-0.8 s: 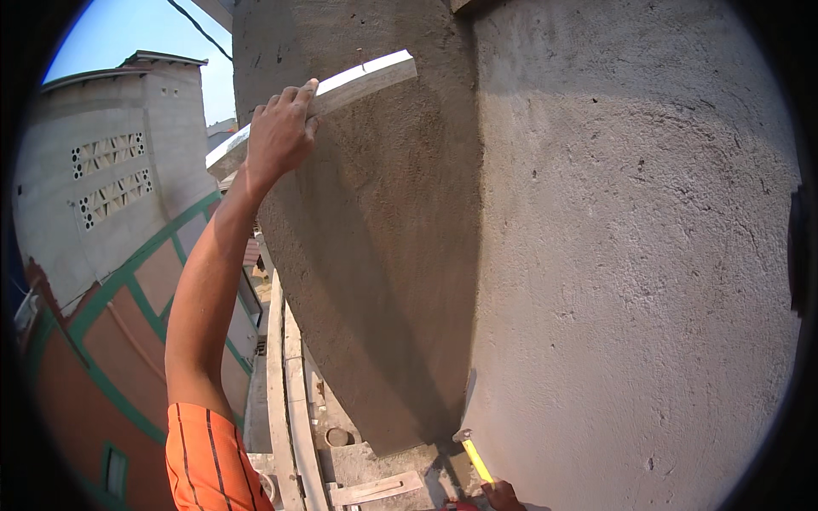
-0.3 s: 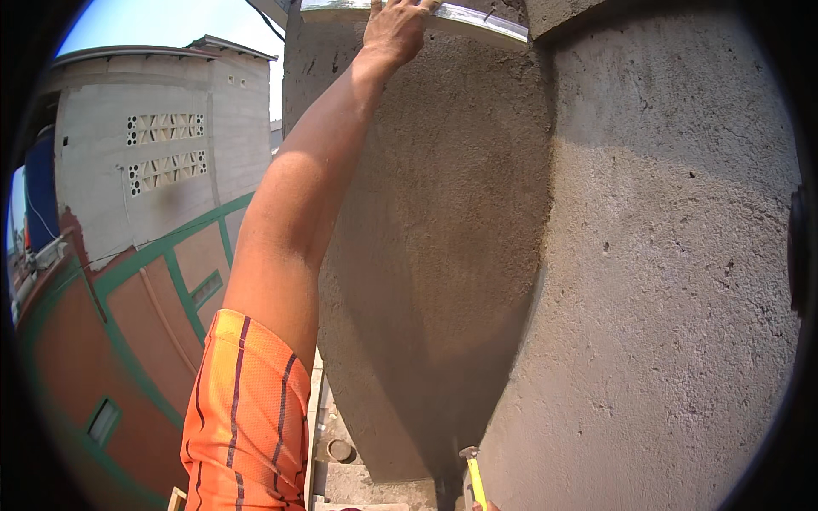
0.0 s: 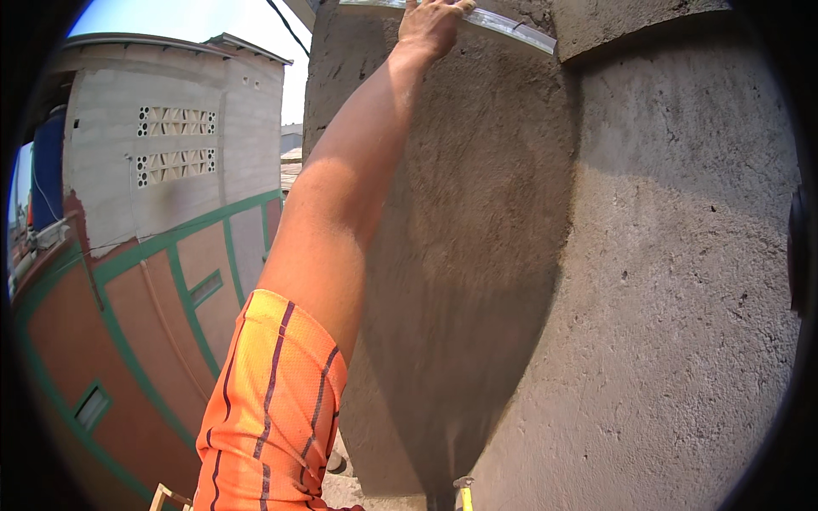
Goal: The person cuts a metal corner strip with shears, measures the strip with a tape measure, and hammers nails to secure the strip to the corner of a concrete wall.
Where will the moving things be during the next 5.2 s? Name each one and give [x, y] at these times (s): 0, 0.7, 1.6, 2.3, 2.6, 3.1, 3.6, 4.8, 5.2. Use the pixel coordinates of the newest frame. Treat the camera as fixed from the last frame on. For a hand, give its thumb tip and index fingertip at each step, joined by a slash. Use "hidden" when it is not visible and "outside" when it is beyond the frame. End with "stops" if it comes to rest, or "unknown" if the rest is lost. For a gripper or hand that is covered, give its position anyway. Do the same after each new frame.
short metal strip: [452, 13] [466, 20] [471, 21] [339, 211] [279, 333] outside hidden hidden hidden
yellow-handled hammer: [467, 500] [472, 498] [470, 492] [476, 504] [454, 480] outside hidden hidden hidden
left hand: [462, 18]/[463, 12] [472, 20]/[472, 12] [477, 26]/[477, 16] [461, 49]/[466, 32] [267, 347]/[283, 321] unknown
right hand: [469, 502]/[476, 506] [468, 502]/[474, 506] [467, 500]/[474, 502] outside/[474, 510] [438, 471]/[445, 472] outside outside unknown

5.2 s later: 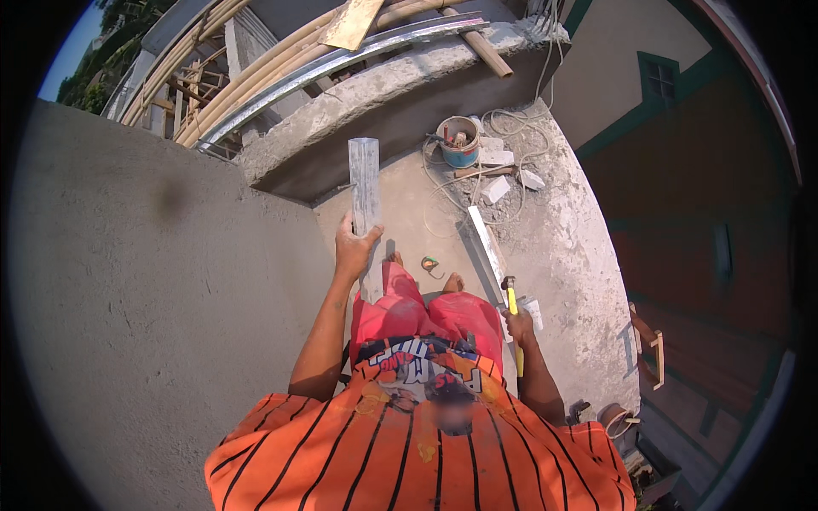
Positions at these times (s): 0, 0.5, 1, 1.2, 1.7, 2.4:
short metal strip: [367, 220] [405, 196] [425, 212] [430, 211] [435, 208] [437, 231]
yellow-handled hammer: [515, 319] [475, 292] [476, 280] stops
green and orange tape measure: [428, 263] [428, 263] [428, 263] [428, 265] [449, 247] [444, 249]
left hand: [379, 228]/[367, 215] [404, 207]/[401, 193] [428, 220]/[431, 206] [430, 217]/[435, 204] [436, 216]/[437, 210] [436, 238]/[443, 234]
right hand: [503, 311]/[506, 313] [467, 289]/[472, 291] [451, 275]/[462, 269] [419, 272]/[432, 259] [449, 249]/[449, 242] [437, 258]/[447, 240]

